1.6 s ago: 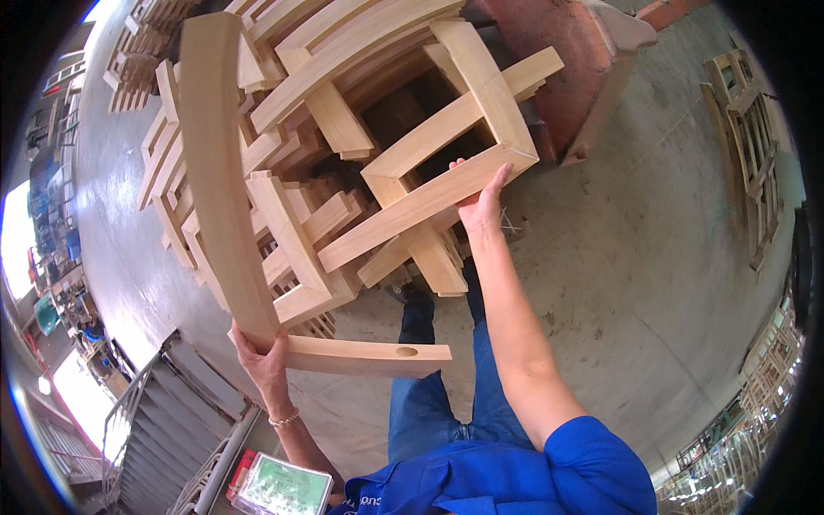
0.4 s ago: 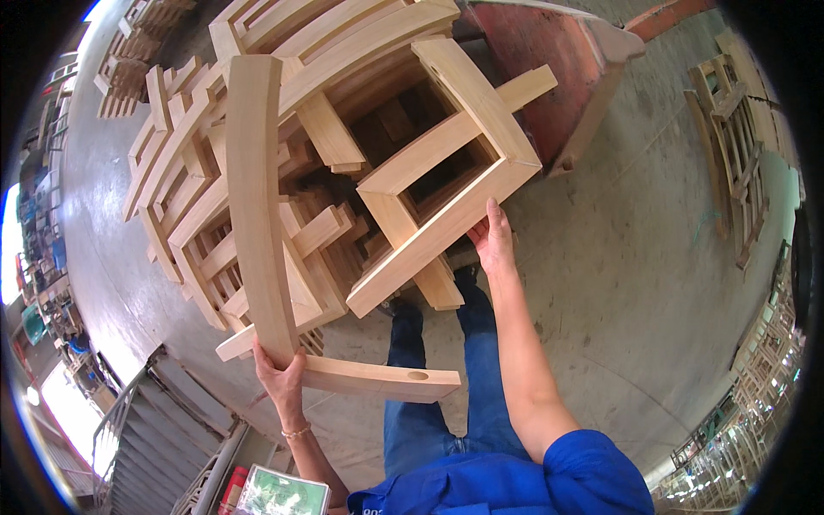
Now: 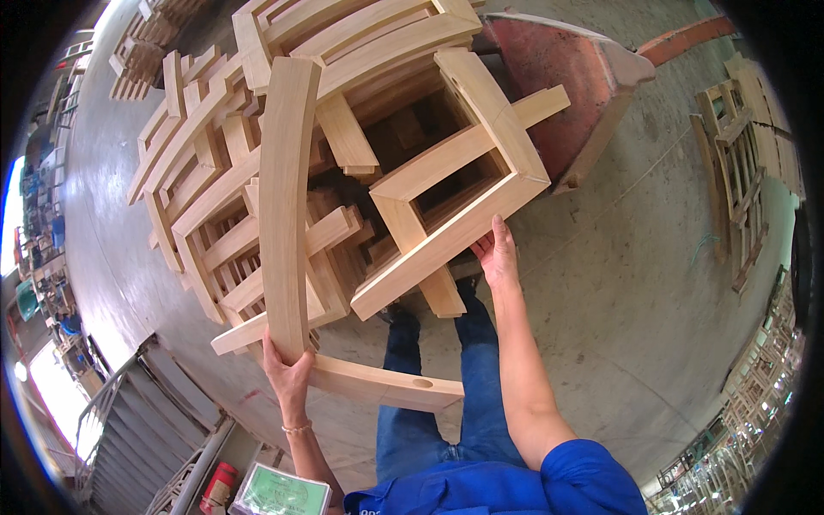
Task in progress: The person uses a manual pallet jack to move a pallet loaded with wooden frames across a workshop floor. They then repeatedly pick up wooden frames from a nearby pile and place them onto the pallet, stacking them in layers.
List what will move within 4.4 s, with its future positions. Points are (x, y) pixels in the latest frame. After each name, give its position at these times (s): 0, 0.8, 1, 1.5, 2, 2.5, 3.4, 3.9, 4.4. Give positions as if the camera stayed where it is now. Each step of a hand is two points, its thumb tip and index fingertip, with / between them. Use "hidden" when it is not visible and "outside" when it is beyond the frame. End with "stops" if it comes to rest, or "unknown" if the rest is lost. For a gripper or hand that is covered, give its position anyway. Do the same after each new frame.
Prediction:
L-shaped wooden frame: (283, 245) (275, 263) (298, 261) (295, 297) (212, 301) (237, 270) (224, 247) (231, 233) (230, 234)
L-shaped wooden frame: (466, 227) (456, 229) (465, 229) (447, 236) stops
left hand: (307, 349)/(280, 321) (305, 361)/(277, 334) (314, 357)/(286, 329) (283, 369)/(258, 332) (227, 367)/(204, 339) (228, 251)/(245, 264) (241, 251)/(218, 223) (234, 250)/(221, 224) (237, 249)/(220, 217)
right hand: (499, 215)/(490, 211) (484, 215)/(479, 208) (494, 220)/(485, 214) (411, 335)/(405, 299) (328, 390)/(316, 359) (391, 340)/(392, 320) (392, 344)/(396, 327) (381, 349)/(384, 334) (378, 352)/(380, 339)

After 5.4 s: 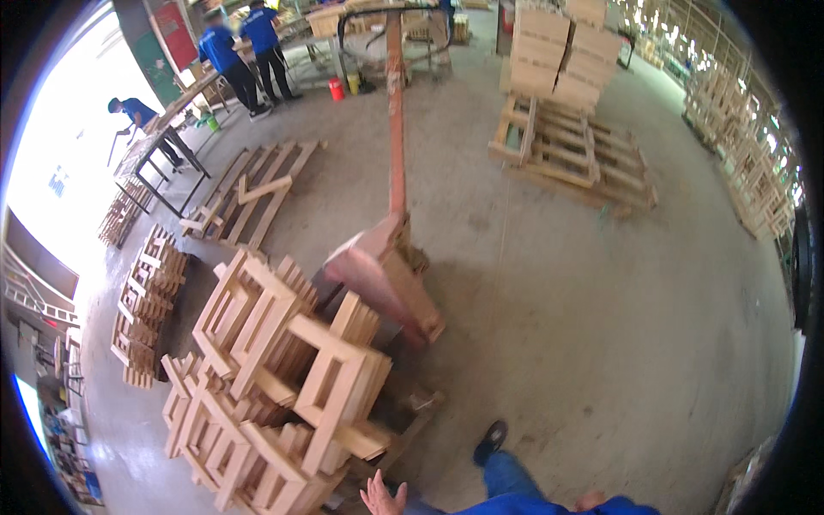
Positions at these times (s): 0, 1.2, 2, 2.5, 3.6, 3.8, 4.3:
red manual pallet jack: (384, 257) (393, 251) (458, 220) (457, 236) (517, 256) (541, 255) (594, 277)
pallet stacked with wooden frames: (277, 386) (277, 386) (277, 386) (277, 386) (690, 330) (707, 320) (744, 326)
left hand: (407, 485)/(379, 469) (455, 17)/(430, 28) (607, 98)/(593, 102) (633, 169)/(623, 180) (676, 284)/(670, 290) (691, 294)/(685, 299) (718, 313)/(713, 318)
right hand: (577, 501)/(578, 502) (607, 200)/(609, 206) (549, 44)/(539, 40) (589, 116)/(587, 119) (672, 226)/(662, 225) (686, 240)/(677, 240) (719, 262)/(710, 261)

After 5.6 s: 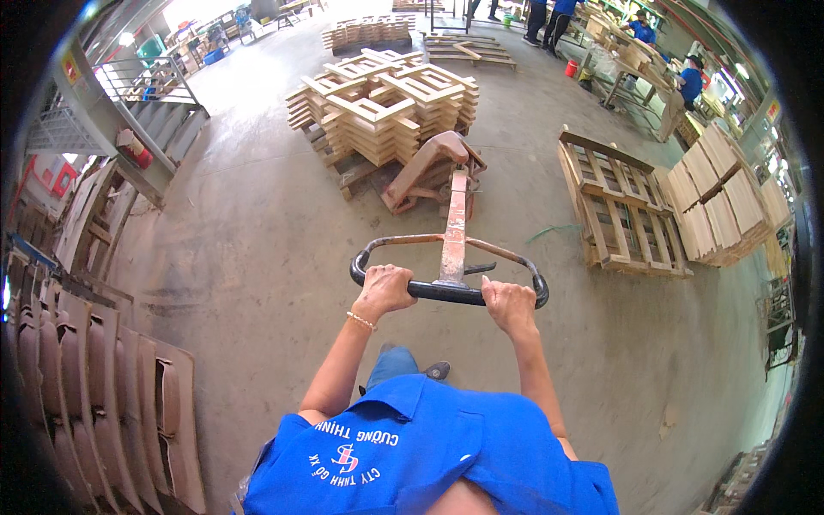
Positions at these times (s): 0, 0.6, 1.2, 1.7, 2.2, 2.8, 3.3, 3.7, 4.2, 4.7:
red manual pallet jack: (451, 170) (614, 254) (619, 266) (620, 273) (642, 403) (648, 474) outside outside (680, 490) (679, 495)
pallet stacked with wooden frames: (381, 113) (607, 203) (607, 201) (613, 206) (666, 362) (680, 453) (659, 514) (664, 510) (707, 473) (703, 480)
left hand: (411, 295)/(403, 289) (539, 343)/(530, 333) (564, 389)/(556, 383) (569, 402)/(560, 397) (567, 503)/(559, 501) outside outside outside outside outside
right hand: (487, 281)/(494, 297) (595, 321)/(592, 334) (619, 362)/(614, 367) (627, 374)/(623, 379) (621, 476)/(619, 473) outside outside outside outside outside

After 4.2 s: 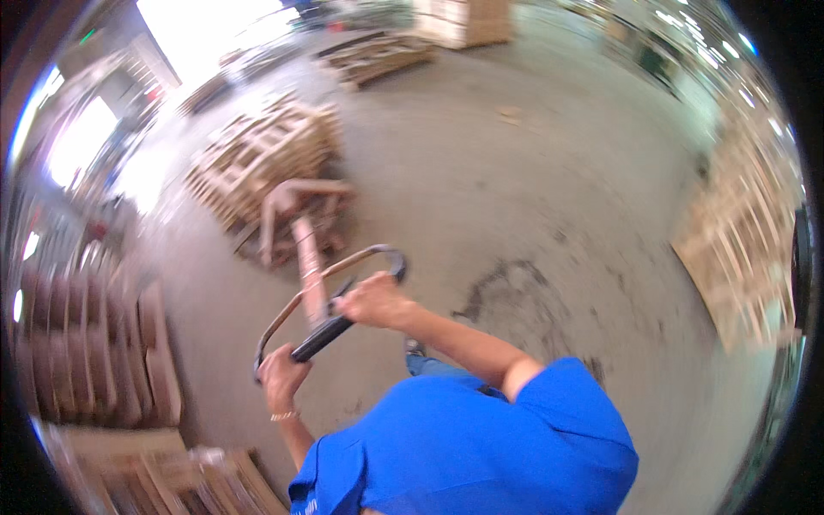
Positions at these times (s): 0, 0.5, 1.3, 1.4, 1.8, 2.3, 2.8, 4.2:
red manual pallet jack: (301, 219) (441, 261) (568, 353) (574, 375) (612, 410) (655, 439) (677, 489) outside
pallet stacked with wooden frames: (264, 161) (415, 193) (573, 301) (581, 327) (631, 377) (678, 418) (696, 487) hidden
left hand: (308, 362)/(299, 360) (405, 397)/(390, 390) (522, 469)/(507, 467) (530, 478)/(517, 478) (564, 502)/(551, 501) (606, 514)/(596, 514) outside outside
right hand: (345, 309)/(360, 310) (451, 339)/(464, 336) (575, 419)/(576, 410) (583, 430)/(584, 420) (615, 460)/(613, 449) (650, 477)/(649, 467) (675, 492)/(673, 484) outside/(694, 514)

